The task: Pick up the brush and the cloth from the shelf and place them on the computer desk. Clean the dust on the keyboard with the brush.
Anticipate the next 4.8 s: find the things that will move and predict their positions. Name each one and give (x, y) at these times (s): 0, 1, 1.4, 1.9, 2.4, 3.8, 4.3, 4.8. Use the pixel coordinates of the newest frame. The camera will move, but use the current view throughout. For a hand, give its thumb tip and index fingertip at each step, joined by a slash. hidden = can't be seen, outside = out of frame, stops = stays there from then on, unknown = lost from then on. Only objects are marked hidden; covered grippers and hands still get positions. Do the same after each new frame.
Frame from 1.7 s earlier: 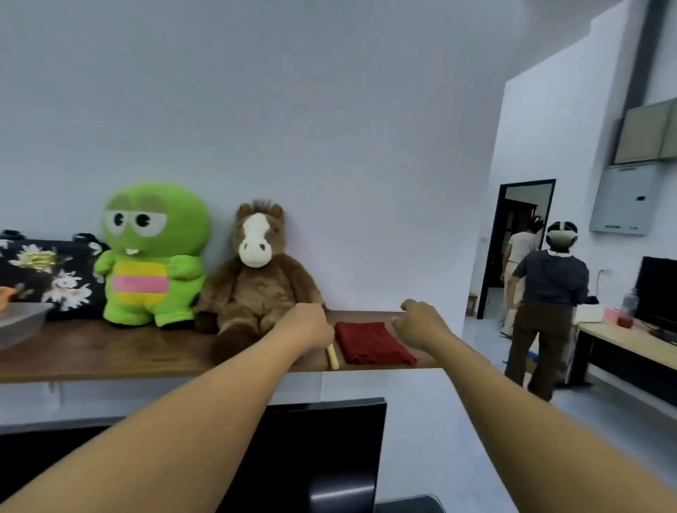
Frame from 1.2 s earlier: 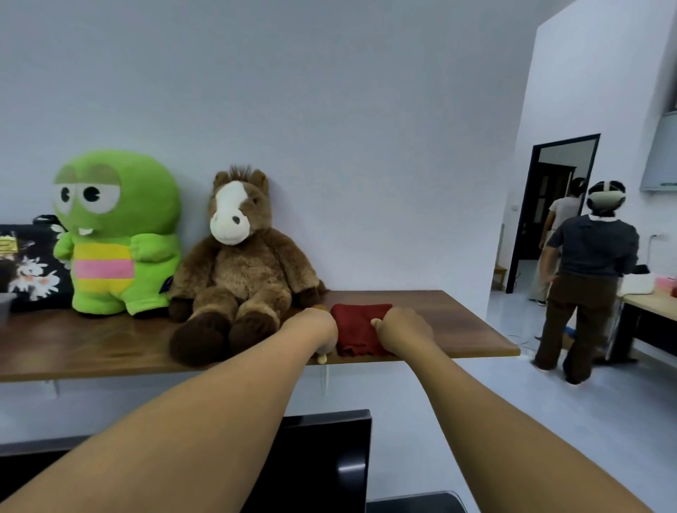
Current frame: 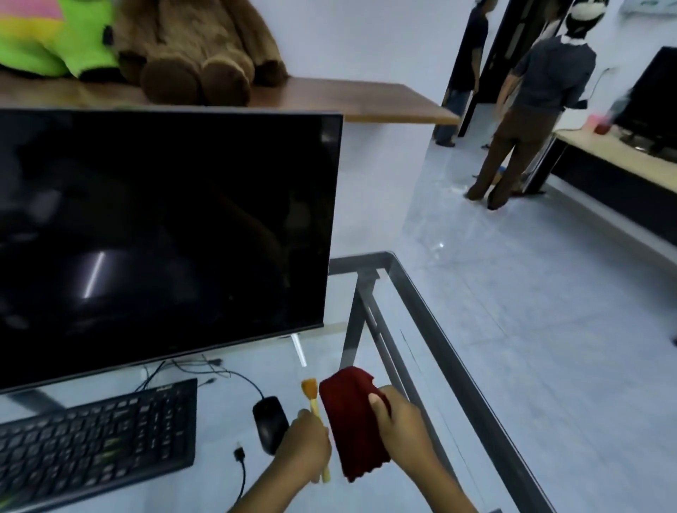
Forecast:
yellow-handled brush: (317, 425) (316, 411) (116, 397) outside outside outside outside outside
dark red cloth: (357, 421) (386, 415) stops
left hand: (324, 430)/(314, 427) (215, 386)/(220, 387) outside/(3, 416) outside outside outside stops
right hand: (371, 391)/(368, 402) (315, 413)/(319, 406) (119, 402)/(124, 385) outside outside outside outside outside

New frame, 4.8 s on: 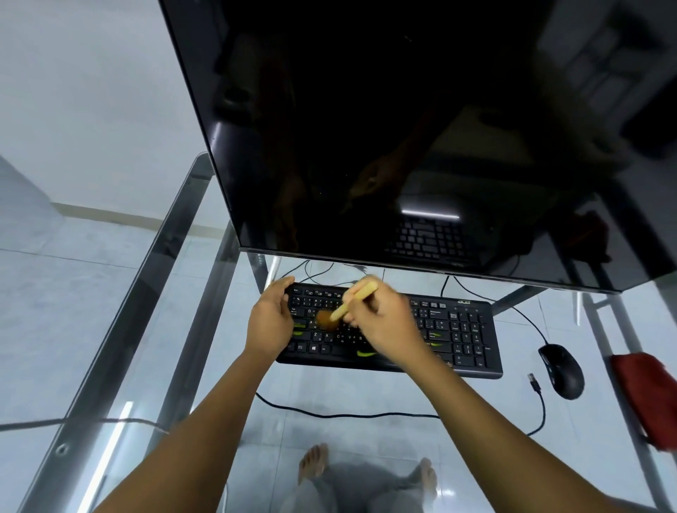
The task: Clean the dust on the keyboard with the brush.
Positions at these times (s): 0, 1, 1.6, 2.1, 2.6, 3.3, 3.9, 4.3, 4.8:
yellow-handled brush: (347, 305) (377, 296) (336, 296) (398, 316) (419, 337) (424, 306) (469, 303) (485, 321) (500, 335)
left hand: (280, 294)/(292, 279) (281, 295)/(291, 277) (281, 294)/(290, 274) (341, 309)/(347, 286) (354, 312)/(364, 295) (364, 316)/(374, 297) (404, 324)/(395, 306) (418, 332)/(407, 307) (425, 329)/(413, 302)
right hand: (350, 298)/(348, 302) (374, 287)/(372, 290) (346, 290)/(340, 292) (408, 311)/(402, 308) (431, 331)/(424, 329) (432, 301)/(429, 305) (475, 296)/(469, 300) (495, 315)/(490, 316) (513, 328)/(506, 332)

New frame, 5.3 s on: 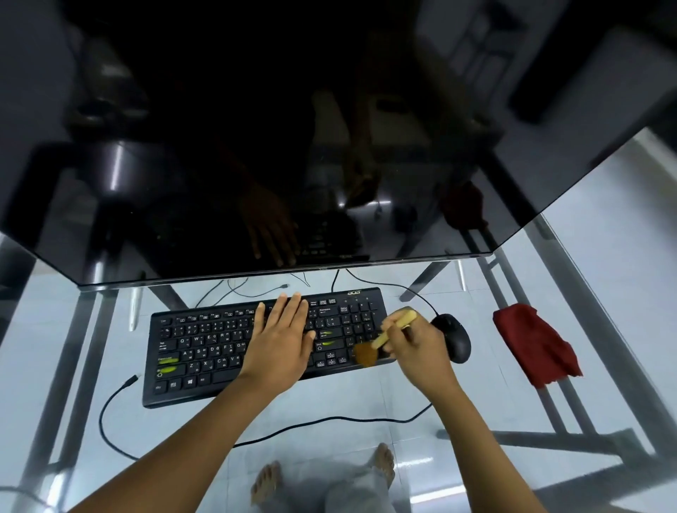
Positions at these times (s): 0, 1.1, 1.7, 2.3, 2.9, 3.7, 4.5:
yellow-handled brush: (384, 336) (358, 290) (307, 335) (296, 306) (227, 324) (201, 313) (190, 305)
left hand: (312, 328)/(303, 302) (321, 344)/(302, 293) (298, 377)/(276, 302) (230, 367)/(179, 317) (206, 381)/(139, 326) (199, 387)/(129, 327) (199, 384)/(130, 326)
right hand: (396, 323)/(388, 329) (359, 290)/(353, 291) (315, 319)/(309, 324) (297, 305)/(291, 306) (233, 308)/(228, 315) (202, 295)/(198, 306) (191, 303)/(187, 312)

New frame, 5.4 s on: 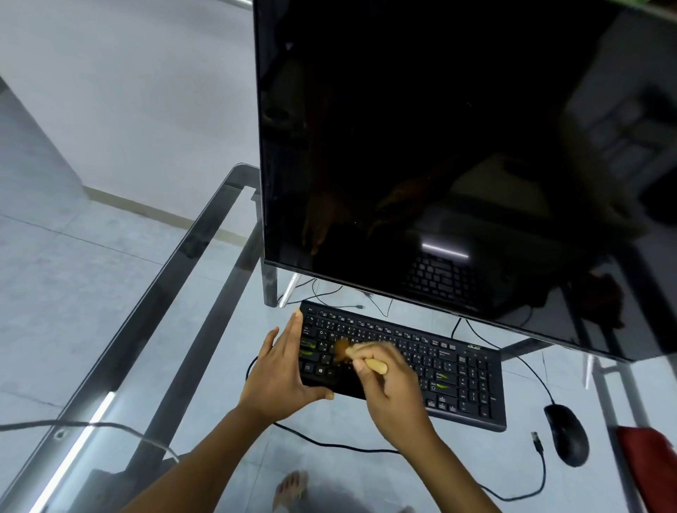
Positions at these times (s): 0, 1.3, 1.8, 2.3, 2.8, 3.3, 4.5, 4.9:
yellow-handled brush: (360, 358) (402, 325) (437, 336) (441, 329) (450, 334) (463, 381) (477, 360) (500, 367)
left hand: (340, 391)/(301, 309) (353, 374)/(320, 314) (381, 393)/(357, 330) (379, 391)/(358, 328) (378, 394)/(366, 337) (378, 392)/(365, 337) (424, 409)/(412, 326) (422, 411)/(411, 327)
right hand: (356, 360)/(350, 363) (408, 319)/(402, 321) (445, 326)/(439, 333) (443, 326)/(439, 328) (451, 332)/(445, 334) (464, 380)/(459, 378) (482, 356)/(476, 357) (509, 362)/(501, 364)

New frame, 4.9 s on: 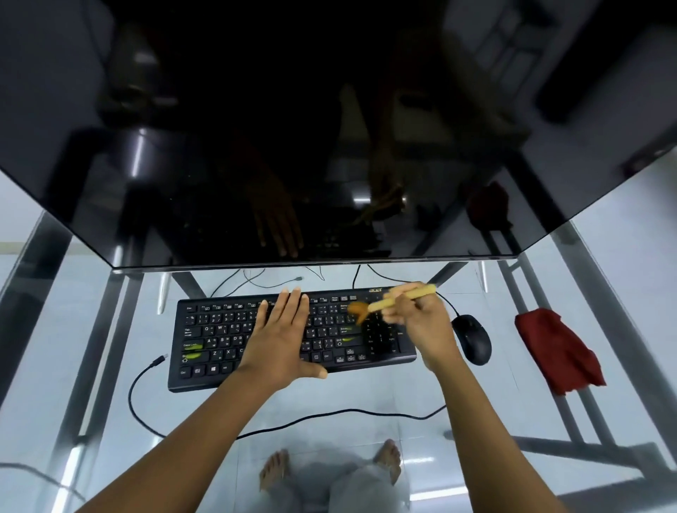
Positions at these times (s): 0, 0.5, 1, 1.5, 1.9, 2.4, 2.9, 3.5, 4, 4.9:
yellow-handled brush: (390, 301) (406, 310) (416, 318) (443, 332) (368, 310) (335, 317) (280, 324) (255, 312) (221, 315) (248, 354)
left hand: (330, 368)/(304, 290) (332, 371)/(304, 292) (332, 370)/(298, 296) (330, 369)/(298, 299) (328, 367)/(297, 299) (313, 372)/(277, 313) (239, 362)/(187, 312) (227, 385)/(173, 320) stops
right hand: (398, 294)/(391, 299) (411, 300)/(407, 304) (420, 310)/(414, 316) (441, 327)/(436, 332) (364, 314)/(355, 314) (342, 311)/(336, 314) (287, 313)/(283, 317) (260, 304)/(251, 310) (226, 315)/(214, 313) (241, 362)/(231, 363)

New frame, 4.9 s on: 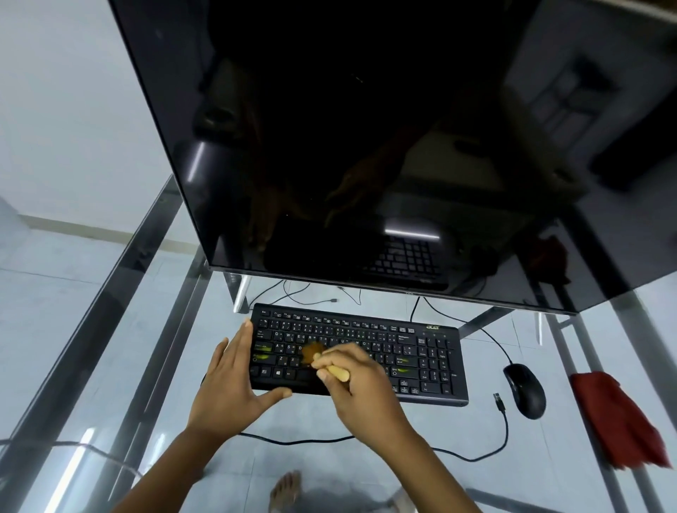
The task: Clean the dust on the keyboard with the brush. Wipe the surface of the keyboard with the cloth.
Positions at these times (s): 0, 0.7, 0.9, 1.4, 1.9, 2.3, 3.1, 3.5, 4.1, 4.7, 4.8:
yellow-handled brush: (325, 363) (374, 342) (385, 360) (405, 361) (443, 335) (488, 355) (520, 368) (595, 391) (574, 418) (574, 418) hidden
dark red cloth: (618, 419) (618, 419) (618, 419) (618, 419) (618, 419) (618, 419) (618, 419) (618, 419) (607, 409) (607, 363) (585, 337)
left hand: (292, 388)/(252, 318) (318, 387)/(284, 315) (346, 402)/(327, 316) (362, 397)/(341, 316) (395, 395)/(377, 316) (416, 401)/(400, 323) (472, 400)/(446, 332) (596, 404)/(580, 345) (592, 407)/(572, 356) (517, 393)/(492, 327) (485, 399)/(455, 321)
right hand: (318, 370)/(308, 368) (367, 351)/(359, 348) (379, 364)/(373, 365) (406, 346)/(406, 352) (452, 328)/(446, 331) (495, 353)/(489, 356) (519, 376)/(525, 376) (601, 410)/(611, 409) (600, 404)/(605, 387) (621, 360)/(606, 353) (588, 344)/(576, 337)

